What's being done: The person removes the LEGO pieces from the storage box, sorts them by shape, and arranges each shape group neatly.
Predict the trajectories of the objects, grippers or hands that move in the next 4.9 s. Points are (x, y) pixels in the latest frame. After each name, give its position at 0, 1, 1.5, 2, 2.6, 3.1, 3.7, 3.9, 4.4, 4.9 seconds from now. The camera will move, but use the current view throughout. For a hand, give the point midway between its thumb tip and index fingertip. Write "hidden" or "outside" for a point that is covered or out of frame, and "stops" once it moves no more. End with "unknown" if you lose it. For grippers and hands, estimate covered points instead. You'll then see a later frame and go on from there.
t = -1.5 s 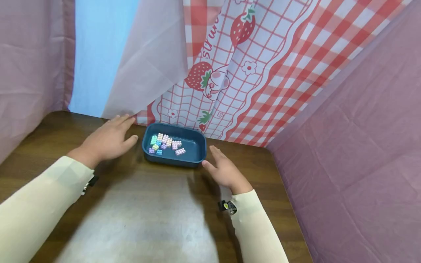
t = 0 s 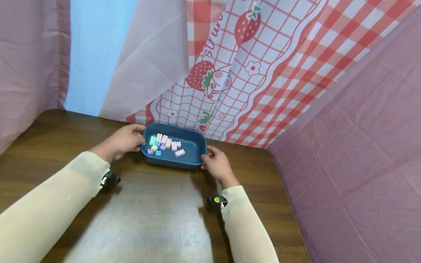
dark blue storage box: (174, 146) (172, 152) (171, 154) (170, 156) (171, 159) (170, 160) stops
left hand: (150, 133) (146, 138) (146, 141) (144, 144) (144, 147) (143, 149) stops
right hand: (208, 150) (207, 155) (207, 158) (206, 160) (206, 164) stops

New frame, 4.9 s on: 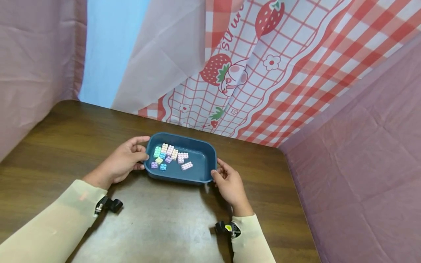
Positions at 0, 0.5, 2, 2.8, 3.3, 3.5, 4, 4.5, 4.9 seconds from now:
long pink LEGO brick: (187, 166) (187, 166) (187, 166) (183, 166) (181, 166) (181, 166) (182, 165) (183, 161) (181, 160)
right hand: (218, 164) (218, 164) (196, 147) (189, 163) (190, 165) (190, 166) (191, 167) (192, 162) (190, 162)

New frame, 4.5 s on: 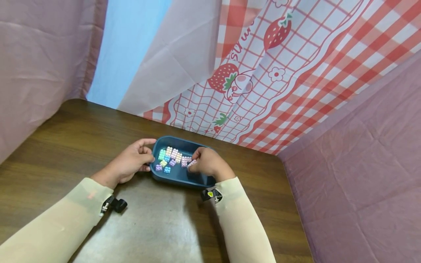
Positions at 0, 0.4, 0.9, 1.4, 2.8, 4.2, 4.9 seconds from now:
long pink LEGO brick: (192, 164) (192, 162) (181, 172) (168, 189) (157, 201) stops
right hand: (196, 165) (194, 165) (183, 174) (171, 190) (160, 201) (158, 201) (163, 194)

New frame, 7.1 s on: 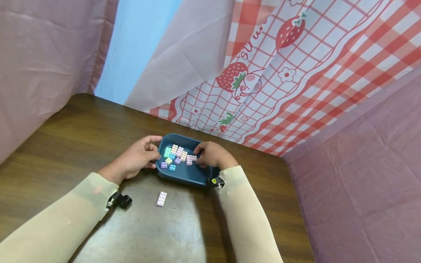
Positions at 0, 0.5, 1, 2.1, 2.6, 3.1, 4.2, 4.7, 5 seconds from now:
square pink LEGO brick: (194, 158) (194, 158) (194, 159) (194, 157) (185, 168) (168, 194) (156, 216) stops
right hand: (200, 158) (198, 160) (199, 161) (199, 158) (189, 172) (173, 196) (161, 218) stops

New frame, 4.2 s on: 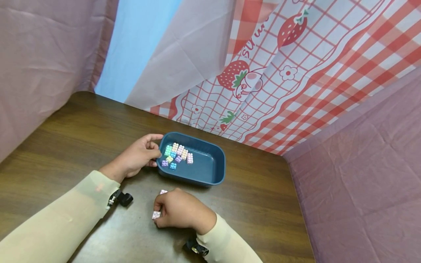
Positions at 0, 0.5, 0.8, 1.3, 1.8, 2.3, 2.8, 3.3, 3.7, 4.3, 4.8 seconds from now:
right hand: (162, 217) (163, 214) (162, 214) (162, 212) (163, 214) (163, 213) (174, 196) (192, 166) (197, 157) (199, 154) (197, 153)

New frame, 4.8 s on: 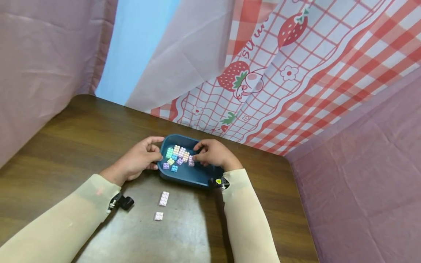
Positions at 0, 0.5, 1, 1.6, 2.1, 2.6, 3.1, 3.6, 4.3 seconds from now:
long pink LEGO brick: (191, 161) (191, 161) (191, 160) (192, 160) (191, 160) (193, 160) (195, 158) (195, 159) (179, 188)
right hand: (198, 155) (196, 158) (197, 160) (196, 161) (196, 162) (198, 162) (201, 159) (200, 162) (185, 191)

